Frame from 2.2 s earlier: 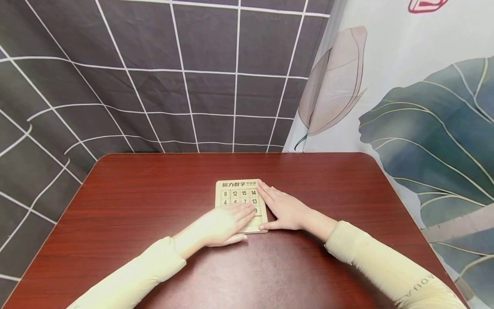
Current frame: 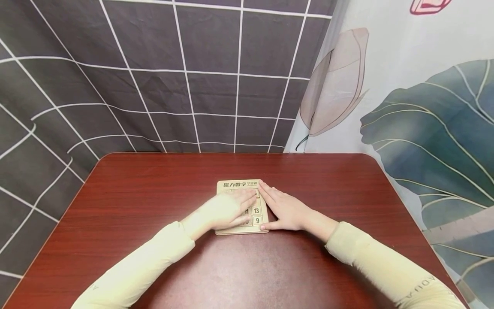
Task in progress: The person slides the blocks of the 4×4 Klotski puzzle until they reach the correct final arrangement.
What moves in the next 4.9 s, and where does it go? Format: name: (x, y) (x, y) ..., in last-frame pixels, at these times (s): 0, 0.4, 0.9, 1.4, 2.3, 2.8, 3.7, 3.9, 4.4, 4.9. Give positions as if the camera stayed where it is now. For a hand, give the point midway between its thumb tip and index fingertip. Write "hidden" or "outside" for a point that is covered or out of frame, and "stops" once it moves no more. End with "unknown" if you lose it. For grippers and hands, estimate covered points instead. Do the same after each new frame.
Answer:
left hand: (256, 209) (256, 205) (257, 213) (246, 202) (247, 202) (237, 204) (227, 204) (225, 205) (234, 205) (228, 210)

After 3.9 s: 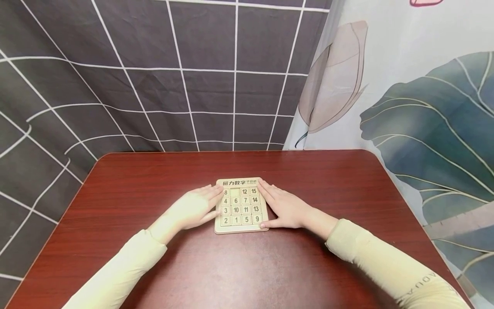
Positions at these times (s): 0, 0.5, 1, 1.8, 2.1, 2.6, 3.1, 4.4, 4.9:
number 2 tile: (226, 221) (226, 221) (226, 221) (226, 221) (226, 221) (226, 221) (226, 221) (225, 211) (226, 211)
left hand: (225, 204) (233, 204) (227, 209) (226, 204) (225, 214) (224, 226) (224, 217) (224, 223) (235, 237)

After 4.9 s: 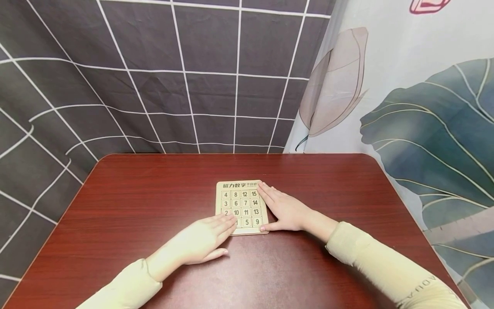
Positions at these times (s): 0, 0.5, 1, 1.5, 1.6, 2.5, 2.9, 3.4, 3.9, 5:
number 9 tile: (257, 221) (257, 221) (257, 221) (257, 221) (257, 221) (256, 221) (252, 222) hidden hidden (247, 222)
number 13 tile: (256, 211) (256, 211) (256, 211) (256, 211) (256, 211) (256, 211) (256, 211) (256, 211) (255, 212) (257, 222)
left hand: (235, 239) (226, 239) (238, 238) (243, 238) (240, 238) (254, 238) (249, 237) (246, 235) (255, 227) (256, 215)

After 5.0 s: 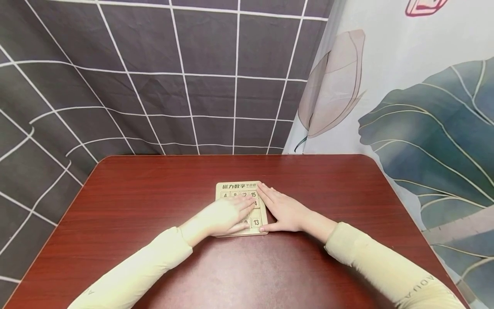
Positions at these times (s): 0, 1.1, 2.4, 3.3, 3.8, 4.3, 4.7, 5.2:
number 8 tile: (235, 195) hidden hidden hidden (236, 194) (244, 195) stops
left hand: (255, 216) (255, 207) (246, 206) (243, 206) (238, 207) (243, 208) (225, 209) (230, 208)

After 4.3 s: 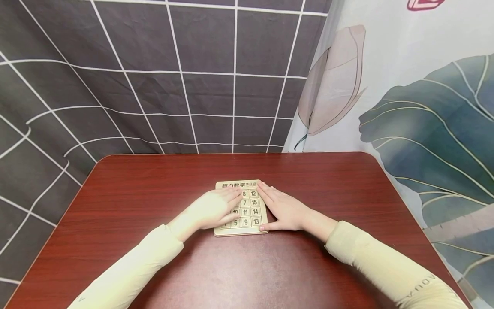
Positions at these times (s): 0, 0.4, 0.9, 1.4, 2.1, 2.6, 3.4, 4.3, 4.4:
left hand: (243, 207) (225, 208) (230, 207) (232, 209) (226, 211) (224, 213) (223, 219) (226, 236) (226, 234)

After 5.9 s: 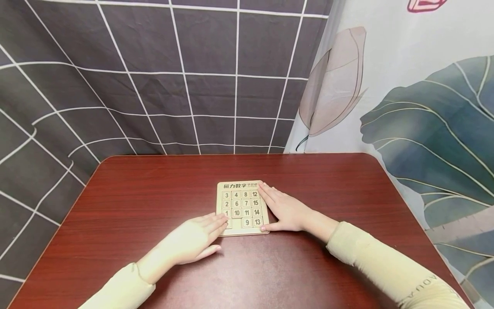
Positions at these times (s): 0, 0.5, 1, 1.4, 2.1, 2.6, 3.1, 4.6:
number 14 tile: (257, 212) (257, 212) (257, 212) (257, 212) (257, 212) (257, 212) (257, 215) (258, 222)
left hand: (228, 237) (246, 236) (240, 237) (242, 237) (249, 237) (253, 230) (256, 230) (257, 226)

